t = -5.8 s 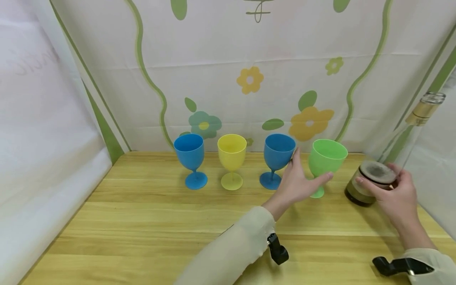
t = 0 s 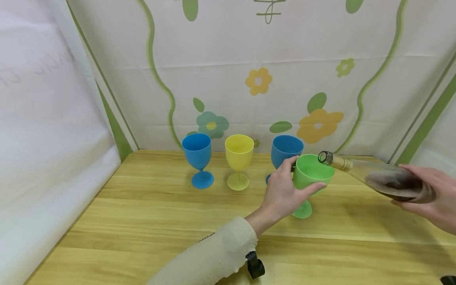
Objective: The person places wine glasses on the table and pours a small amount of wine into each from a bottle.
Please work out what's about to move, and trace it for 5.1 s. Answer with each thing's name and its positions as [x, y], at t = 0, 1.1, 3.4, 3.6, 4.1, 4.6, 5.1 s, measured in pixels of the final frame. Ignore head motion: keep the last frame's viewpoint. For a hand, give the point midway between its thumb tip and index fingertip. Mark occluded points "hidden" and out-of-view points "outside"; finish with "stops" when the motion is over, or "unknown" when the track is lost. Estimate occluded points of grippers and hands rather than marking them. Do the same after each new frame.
right hand: [397, 186] [410, 179] [419, 167] stops

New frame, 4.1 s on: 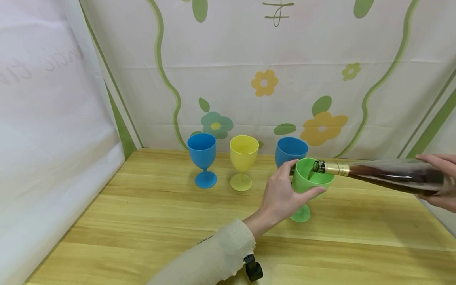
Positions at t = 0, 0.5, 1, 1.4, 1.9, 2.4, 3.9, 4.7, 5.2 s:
clear glass wine bottle: [390, 175] [390, 175] [390, 174] [389, 176] [387, 180] [379, 186] stops
green plastic wine glass: [310, 184] [310, 185] [310, 185] [310, 184] [310, 184] [310, 184] [324, 184] [336, 178] [339, 170]
left hand: [313, 175] [313, 175] [313, 175] [314, 175] [313, 174] [313, 175] [327, 175] [341, 170] [343, 161]

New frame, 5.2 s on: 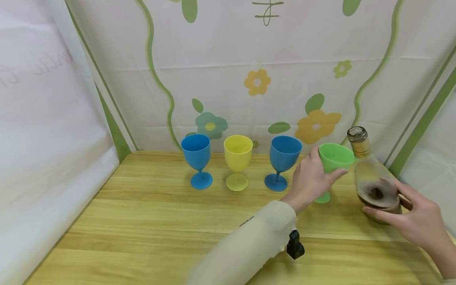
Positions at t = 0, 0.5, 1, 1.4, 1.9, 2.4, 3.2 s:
clear glass wine bottle: [373, 180] [369, 181] [372, 180] [370, 179] [363, 179] [361, 179] hidden
left hand: [336, 158] [338, 153] [337, 152] [336, 158] [328, 169] [312, 166] unknown

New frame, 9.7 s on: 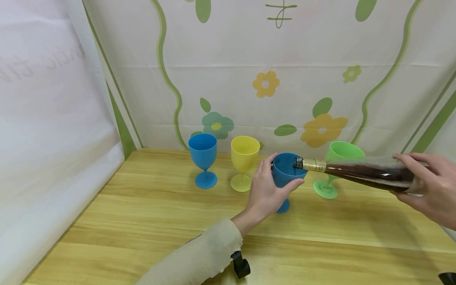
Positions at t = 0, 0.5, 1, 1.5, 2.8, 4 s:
clear glass wine bottle: [368, 173] [367, 173] [366, 173] [361, 176] [346, 179] hidden
right hand: [402, 173] [403, 173] [400, 174] [390, 182] [358, 198] unknown

